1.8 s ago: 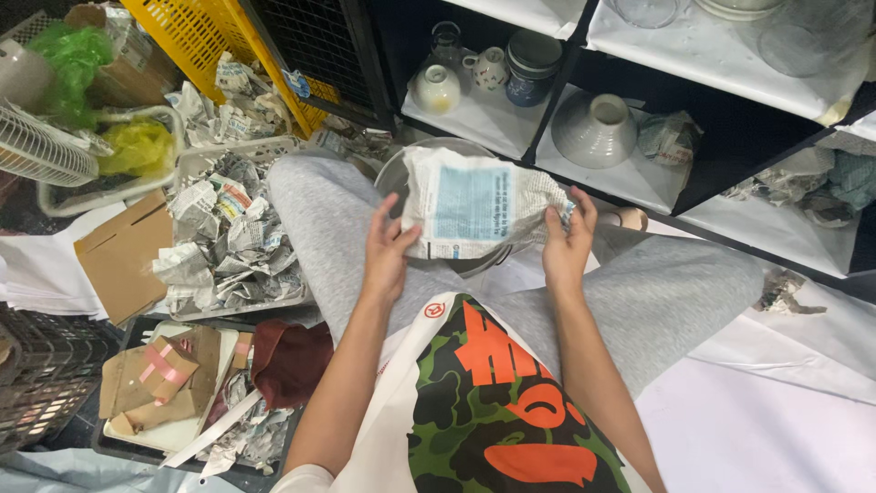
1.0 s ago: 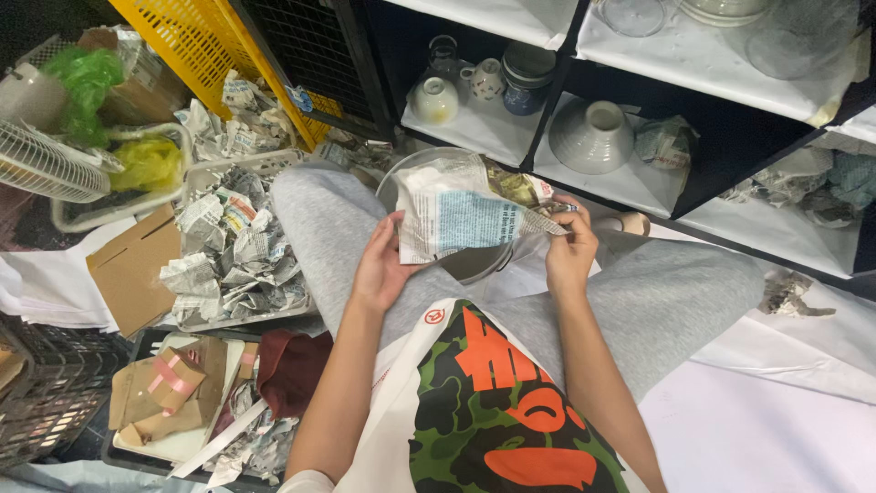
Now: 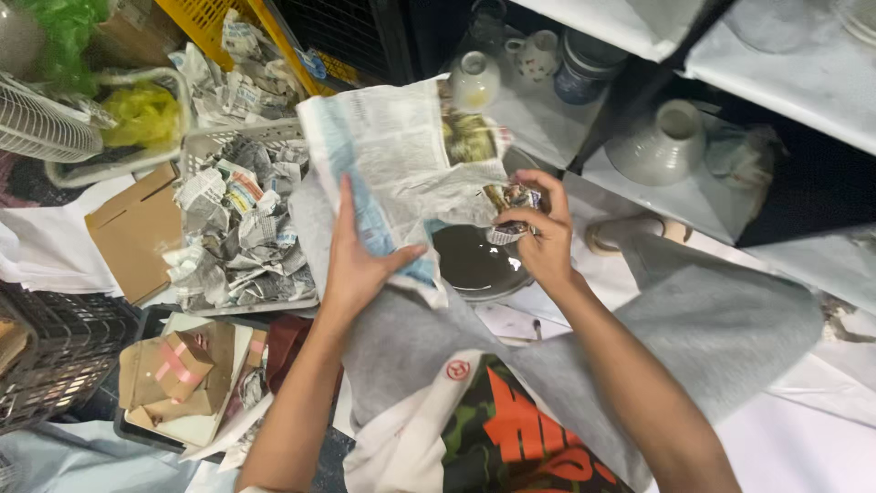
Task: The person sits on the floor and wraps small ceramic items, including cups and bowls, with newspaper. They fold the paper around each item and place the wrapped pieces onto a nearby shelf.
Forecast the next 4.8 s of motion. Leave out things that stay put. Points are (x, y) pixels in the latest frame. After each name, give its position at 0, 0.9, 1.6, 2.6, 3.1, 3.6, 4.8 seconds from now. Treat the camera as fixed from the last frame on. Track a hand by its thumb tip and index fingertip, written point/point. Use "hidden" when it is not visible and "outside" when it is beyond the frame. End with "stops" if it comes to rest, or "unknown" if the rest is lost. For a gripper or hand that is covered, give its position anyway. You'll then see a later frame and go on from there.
newspaper sheet with light blue panel: (408, 175) (364, 203) (349, 196) (376, 282) (368, 321) (376, 309) (398, 304)
white teacup with colorful pattern: (537, 56) hidden hidden (497, 142) (370, 335) (374, 337) (368, 374)
left hand: (418, 251)/(340, 178) (369, 251)/(300, 211) (368, 252)/(295, 218) (379, 322)/(290, 269) (351, 356)/(275, 308) (325, 344)/(328, 328) (388, 371)/(379, 361)
right hand: (522, 227)/(500, 219) (499, 76)/(514, 48) (499, 98)/(509, 85) (513, 174)/(514, 165) (419, 321)/(414, 299) (423, 332)/(417, 303) (432, 409)/(398, 333)

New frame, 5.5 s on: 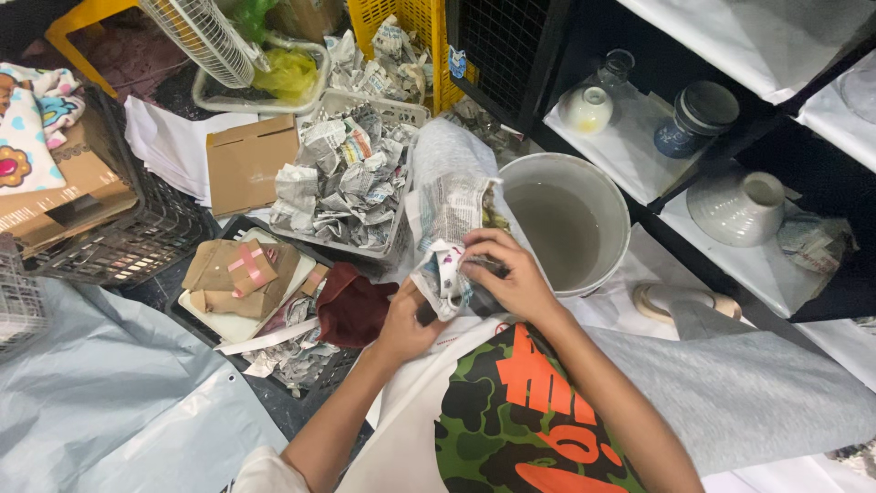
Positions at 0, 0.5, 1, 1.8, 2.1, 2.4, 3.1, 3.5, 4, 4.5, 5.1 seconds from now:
newspaper sheet with light blue panel: (456, 244) (453, 247) (461, 248) (445, 248) (454, 247) (457, 245) (460, 264) (464, 271) (465, 273) (461, 258) (466, 267)
white teacup with colorful pattern: (449, 268) (440, 262) (444, 270) (450, 263) (458, 262) (464, 260) hidden hidden hidden hidden hidden
left hand: (454, 312)/(452, 284) (447, 285)/(441, 263) (446, 293)/(452, 269) (453, 279)/(444, 268) (439, 279)/(446, 278) (450, 275)/(432, 259) (456, 276)/(460, 250) (499, 319)/(470, 246) (496, 304)/(470, 245) (484, 292)/(483, 260) (469, 271)/(466, 228)
right hand: (467, 272)/(465, 259) (457, 267)/(464, 236) (460, 279)/(459, 261) (477, 256)/(474, 245) (482, 252)/(478, 245) (492, 259)/(482, 241) (484, 271)/(477, 248) (483, 263)/(478, 250) (488, 266)/(469, 237) (473, 282)/(479, 238) (491, 264)/(480, 233)

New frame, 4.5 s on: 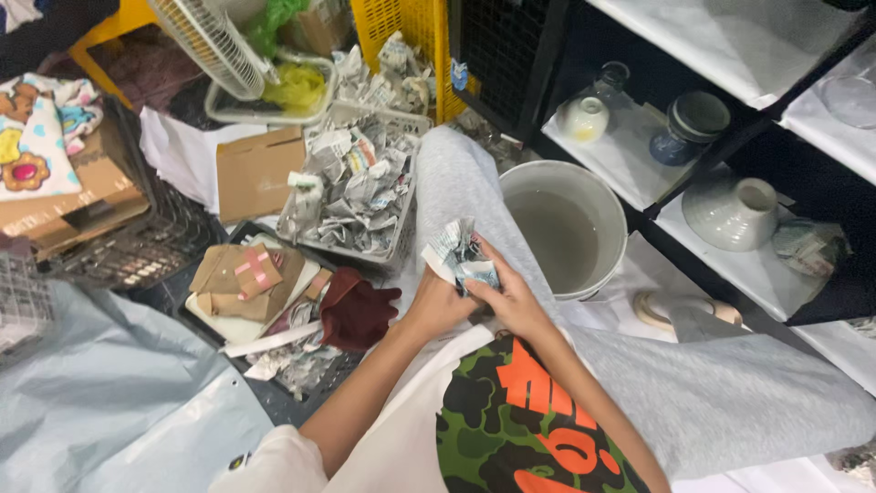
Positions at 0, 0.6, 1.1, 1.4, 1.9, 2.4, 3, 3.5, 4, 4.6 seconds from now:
newspaper sheet with light blue panel: (461, 260) (467, 270) (479, 274) (473, 268) (478, 276) (479, 281) (484, 273) (510, 258) (520, 263) (585, 227)
left hand: (484, 293)/(483, 262) (470, 273)/(467, 232) (467, 261)/(474, 247) (460, 256)/(471, 228) (470, 272)/(480, 239) (464, 268)/(477, 224) (469, 266)/(494, 238) (498, 266)/(515, 224) (499, 265)/(523, 239) (602, 201)/(619, 205)
right hand: (473, 284)/(480, 241) (491, 267)/(481, 237) (496, 260)/(496, 242) (490, 256)/(487, 238) (494, 267)/(487, 245) (484, 266)/(476, 240) (498, 274)/(491, 233) (531, 252)/(526, 221) (543, 257)/(532, 230) (614, 222)/(611, 192)

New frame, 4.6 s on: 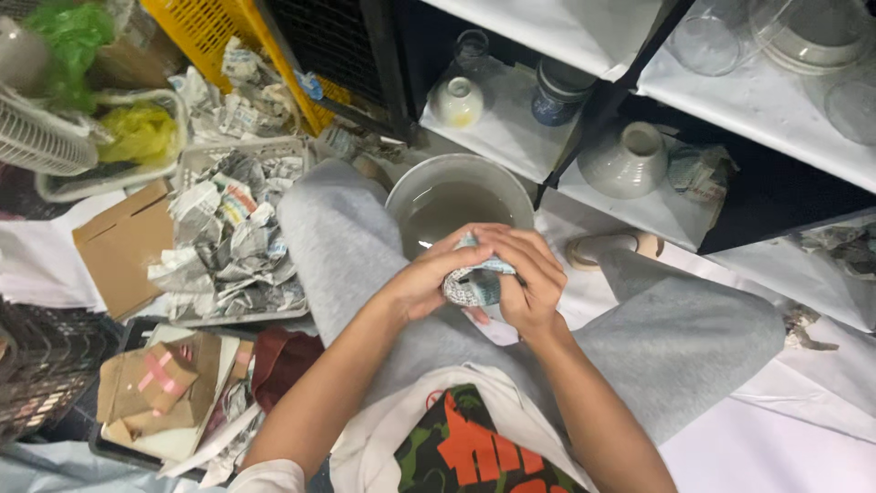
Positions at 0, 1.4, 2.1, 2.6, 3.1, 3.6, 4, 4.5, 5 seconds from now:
newspaper sheet with light blue panel: (476, 277) outside hidden hidden hidden hidden hidden hidden hidden
left hand: (484, 246)/(507, 232) (577, 41)/outside (612, 17)/outside (607, 33)/outside (305, 244)/(297, 221) (300, 296)/(266, 299) (280, 255)/(292, 258) (311, 230)/(286, 208) (243, 197)/(242, 200)
right hand: (503, 264)/(488, 238) (496, 260)/(486, 256) (465, 270)/(456, 266) (448, 286)/(440, 279) (361, 266)/(353, 258) (265, 250)/(262, 228) (259, 249)/(259, 228) (253, 243)/(255, 225) (251, 250)/(246, 230)

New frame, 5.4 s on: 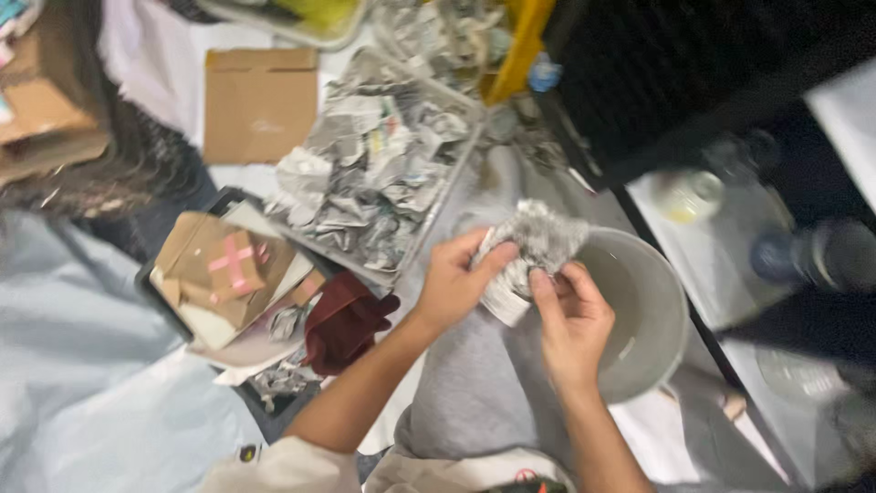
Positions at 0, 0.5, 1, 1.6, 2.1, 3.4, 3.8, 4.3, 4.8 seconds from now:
newspaper sheet with blue headline: (527, 256) (635, 385) (603, 380) (578, 398) (569, 409) (563, 435) (555, 415) (549, 371) (520, 358)
left hand: (505, 250)/(512, 249) (604, 390)/(610, 373) (556, 366)/(559, 358) (524, 380)/(534, 344) (537, 414)/(550, 354) (558, 402)/(536, 363) (566, 398)/(549, 364) (487, 381)/(480, 357) (587, 399)/(608, 355)
right hand: (540, 278)/(555, 250) (624, 434)/(666, 403) (632, 412)/(629, 387) (615, 456)/(671, 403) (597, 454)/(594, 459) outside/(632, 430) (604, 419)/(621, 378) (620, 398)/(608, 371) (584, 378)/(582, 354)

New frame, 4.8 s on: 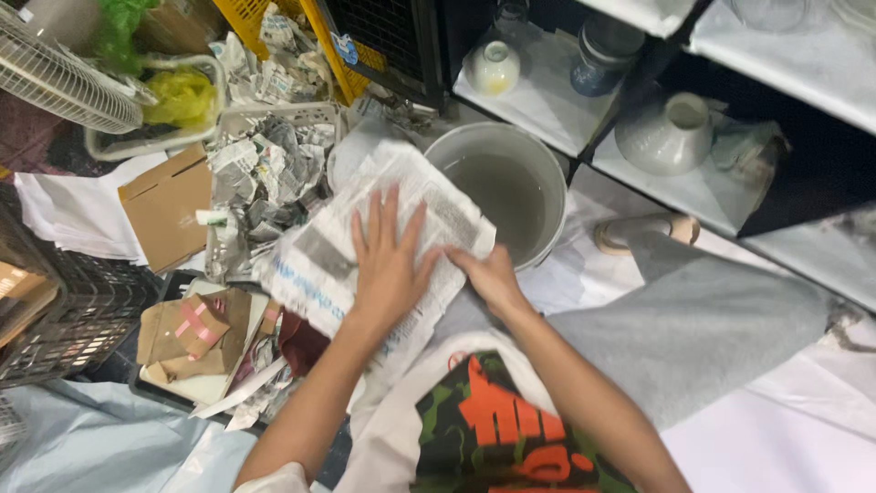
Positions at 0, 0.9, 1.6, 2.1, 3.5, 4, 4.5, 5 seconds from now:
newspaper sheet with blue headline: (381, 253) (372, 255) (382, 259) (361, 279) (393, 259) (381, 262) (388, 255) (385, 261)
small pale green bowl: (493, 67) (484, 72) (518, 81) (424, 185) (350, 289) (328, 296) (330, 287) (335, 298)
left hand: (433, 254)/(416, 208) (434, 259)/(416, 214) (435, 258)/(422, 225) (418, 281)/(414, 261) (325, 331)/(337, 300) (321, 312)/(344, 287) (328, 308)/(346, 285) (382, 317)/(374, 306)
right hand: (450, 254)/(451, 243) (476, 128)/(504, 76) (555, 91)/(552, 93) (482, 185)/(450, 185) (394, 237)/(395, 245) (386, 253)/(393, 235) (392, 253)/(393, 235) (401, 255)/(397, 236)

